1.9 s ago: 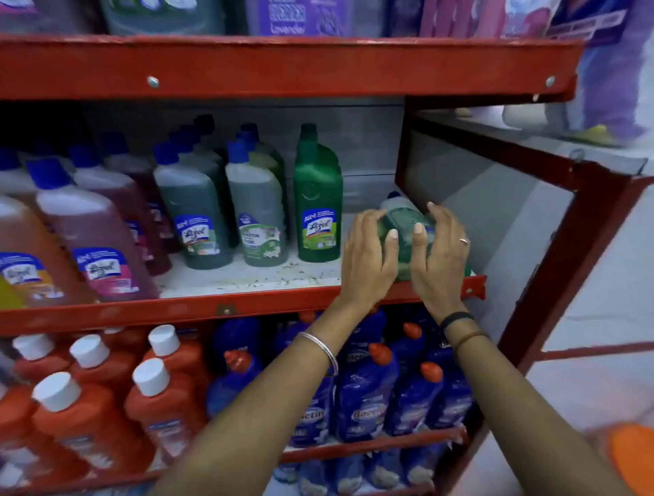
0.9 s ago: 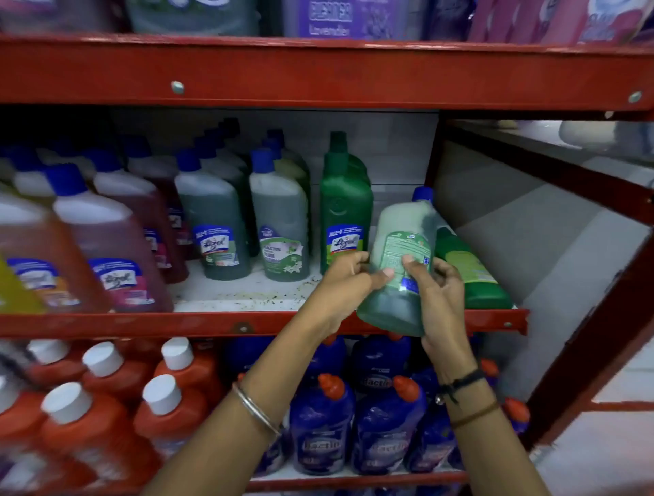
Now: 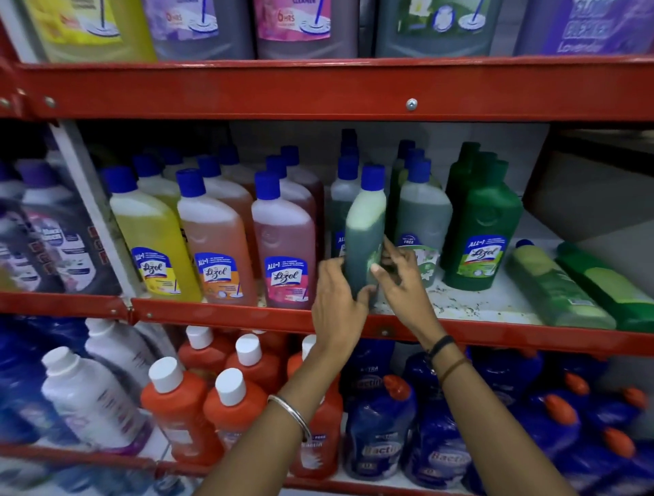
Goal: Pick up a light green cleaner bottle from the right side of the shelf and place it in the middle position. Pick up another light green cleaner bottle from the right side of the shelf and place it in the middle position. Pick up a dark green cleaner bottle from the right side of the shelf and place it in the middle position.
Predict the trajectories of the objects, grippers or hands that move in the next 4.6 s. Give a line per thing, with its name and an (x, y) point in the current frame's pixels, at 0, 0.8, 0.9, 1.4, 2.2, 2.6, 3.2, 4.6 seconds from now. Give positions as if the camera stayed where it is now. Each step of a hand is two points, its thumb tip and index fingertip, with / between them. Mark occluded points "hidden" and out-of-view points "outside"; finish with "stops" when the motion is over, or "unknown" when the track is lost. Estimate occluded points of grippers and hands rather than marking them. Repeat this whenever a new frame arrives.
light green Bactin bottle with blue cap: (554, 287) (554, 287) (554, 287) (546, 278) (570, 265) (535, 244) (438, 250) (436, 247)
left hand: (369, 284)/(347, 262) (360, 294)/(322, 252) (361, 295)/(333, 255) (546, 294)/(527, 277) (549, 261)/(554, 256) (511, 271)/(506, 249) (427, 285)/(413, 273) (538, 287)/(529, 255)
right hand: (371, 264)/(382, 235) (363, 268)/(365, 250) (380, 272)/(383, 252) (582, 299)/(589, 294) (584, 264)/(571, 272) (522, 278)/(538, 254) (439, 278)/(459, 258) (544, 265)/(558, 247)

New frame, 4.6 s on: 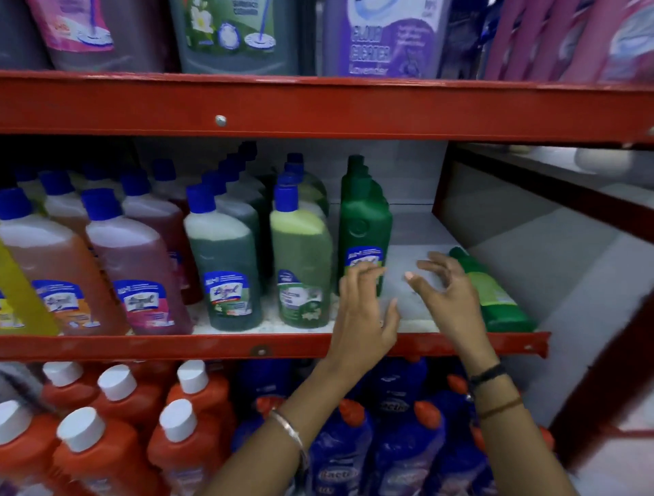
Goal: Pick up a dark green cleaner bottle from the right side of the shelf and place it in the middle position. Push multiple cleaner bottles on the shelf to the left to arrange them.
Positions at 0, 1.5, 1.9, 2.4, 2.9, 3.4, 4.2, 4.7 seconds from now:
dark green Lizol bottle with green cap: (489, 291) (373, 260) (371, 261) (375, 260) (377, 267) stops
left hand: (393, 298)/(384, 267) (362, 308)/(346, 276) (360, 319)/(354, 286) (358, 319)/(341, 264) (351, 340)/(344, 276) (285, 291)/(268, 258) (226, 315)/(234, 275) (183, 287)/(187, 265)
right hand: (405, 274)/(422, 256) (369, 288)/(387, 264) (373, 281)/(377, 267) (399, 275)/(383, 275) (405, 284)/(383, 291) (311, 292)/(332, 269) (322, 322)/(313, 288) (239, 278)/(249, 271)

